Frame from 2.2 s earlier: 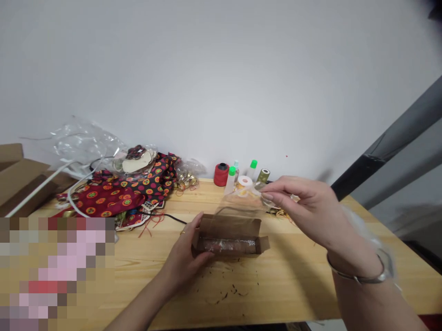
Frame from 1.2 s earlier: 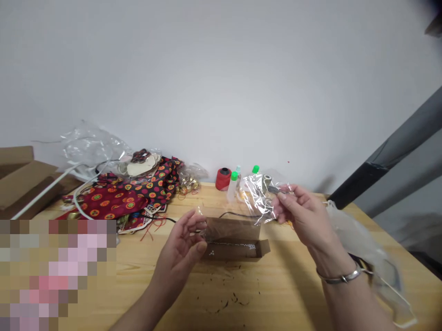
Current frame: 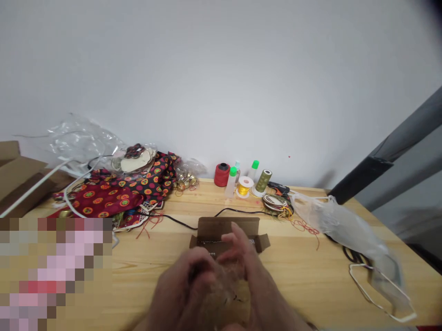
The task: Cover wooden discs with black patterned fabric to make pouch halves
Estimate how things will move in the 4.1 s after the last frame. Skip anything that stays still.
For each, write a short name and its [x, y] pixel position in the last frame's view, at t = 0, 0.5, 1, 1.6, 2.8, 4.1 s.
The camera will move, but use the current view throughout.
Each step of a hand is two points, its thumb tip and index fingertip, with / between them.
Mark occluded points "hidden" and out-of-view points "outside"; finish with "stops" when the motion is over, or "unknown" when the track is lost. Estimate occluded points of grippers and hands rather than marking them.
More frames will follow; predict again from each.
small open cardboard box: [228, 235] [228, 235] [227, 242] [202, 206] [193, 198] [193, 198]
plain pale wooden disc: hidden hidden hidden hidden [279, 197] [227, 262]
yellow cord loop: [285, 211] [285, 211] [285, 211] [285, 211] [283, 211] [249, 262]
left hand: [211, 268]/[214, 266] [208, 262]/[215, 250] [203, 254]/[206, 259] [181, 220]/[182, 224] [194, 238]/[206, 235] [214, 258]/[221, 239]

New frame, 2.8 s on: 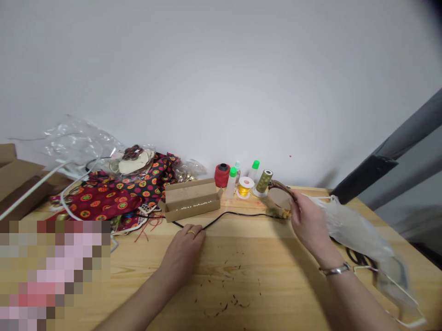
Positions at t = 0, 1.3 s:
plain pale wooden disc: [280, 198] [228, 265]
yellow cord loop: [285, 213] [250, 266]
left hand: [194, 241]/[206, 237] [214, 262]/[221, 242]
right hand: [290, 201]/[286, 191] [267, 211]/[265, 217]

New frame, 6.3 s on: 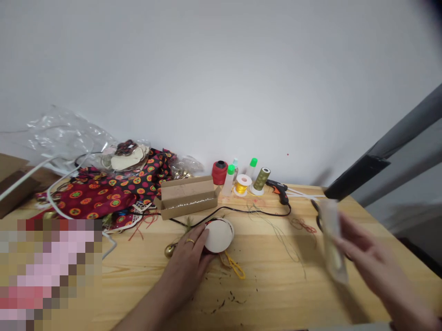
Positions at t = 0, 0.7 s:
translucent white plastic bag: [333, 241] [237, 291]
left hand: [210, 250]/[212, 230] [238, 300]/[233, 262]
right hand: [318, 239]/[315, 216] [256, 327]/[237, 274]

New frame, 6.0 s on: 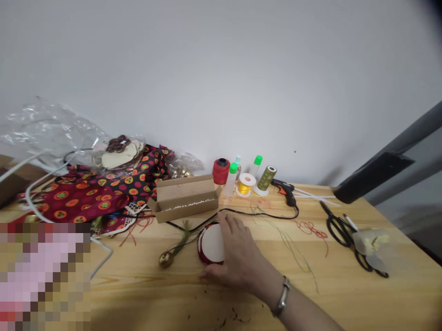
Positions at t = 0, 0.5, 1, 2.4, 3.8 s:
translucent white plastic bag: [372, 247] [372, 247] [372, 247] [372, 247] [382, 232]
plain pale wooden disc: [213, 243] [222, 243] [228, 243] stops
tangled red string: [313, 232] [313, 232] [313, 232] [326, 278] [273, 261]
loose green thread: [296, 250] [296, 250] [269, 217] [274, 212] [274, 212]
yellow cord loop: hidden [235, 293] [237, 282] stops
right hand: [202, 278]/[218, 215] [221, 263]/[218, 228] [278, 226]/[273, 228] [338, 255]/[347, 270] [369, 235]/[371, 234]

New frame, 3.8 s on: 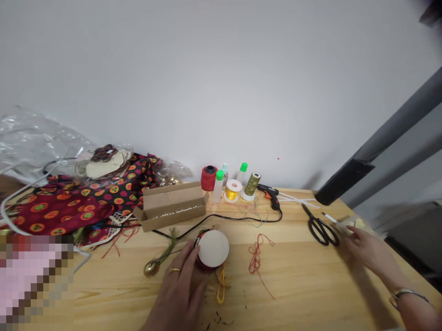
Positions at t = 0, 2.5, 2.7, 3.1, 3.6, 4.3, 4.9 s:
small open cardboard box: [173, 206] [173, 206] [173, 206] [173, 206] [173, 206] [179, 201] [180, 200]
gold bell with green tassel: [156, 263] [156, 263] [157, 262] [164, 264] [161, 276] [161, 276] [173, 247]
left hand: [196, 275]/[199, 246] [143, 265]/[147, 249] [158, 265]/[156, 248] [163, 266]/[169, 251] [150, 234]/[151, 229] [154, 223]/[156, 211] [168, 258]/[174, 261]

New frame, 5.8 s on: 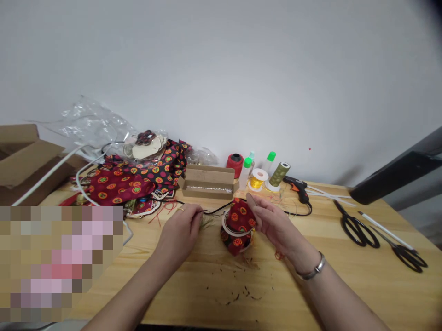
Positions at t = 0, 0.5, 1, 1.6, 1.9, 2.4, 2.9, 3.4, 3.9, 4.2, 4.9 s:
plain pale wooden disc: [256, 215] [265, 209] [279, 237] [275, 226] [259, 221] [260, 221] [260, 221] [266, 218] [278, 223] stops
black patterned fabric circle on disc: hidden [243, 234] [243, 234] [243, 234] [243, 234] [243, 234] [243, 234] [243, 234] [243, 234] [236, 231] [237, 221]
red patterned fabric circles with disc: [240, 218] [229, 224] [231, 221] [213, 238] [196, 242] [193, 236] [197, 241] [194, 236] [186, 233] stops
gold bell with green tassel: [204, 223] [192, 223] [172, 239] stops
tangled red string: [279, 255] [279, 255] [279, 255] [279, 255] [288, 246] [300, 236] [300, 238] stops
yellow cord loop: [256, 243] [258, 231] [258, 231] [231, 229] [221, 237] [221, 237] [222, 239] [219, 240] [222, 238] hidden hidden
left hand: [199, 214]/[201, 217] [186, 219]/[189, 217] [230, 236]/[232, 223] [191, 244]/[203, 237] [174, 261]/[191, 249] [200, 257]/[214, 248] [198, 265]/[214, 262] [209, 258]/[214, 260] [213, 244]/[225, 235] [219, 232]/[224, 236] [222, 217]/[224, 212]
right hand: [253, 208]/[245, 197] [261, 216]/[263, 197] [280, 244]/[276, 217] [273, 235]/[271, 211] [258, 233]/[260, 210] [312, 237]/[309, 240] [299, 231]/[290, 220] [279, 238]/[261, 226] [266, 242]/[260, 224] [237, 250]/[236, 212] [239, 247]/[247, 204]

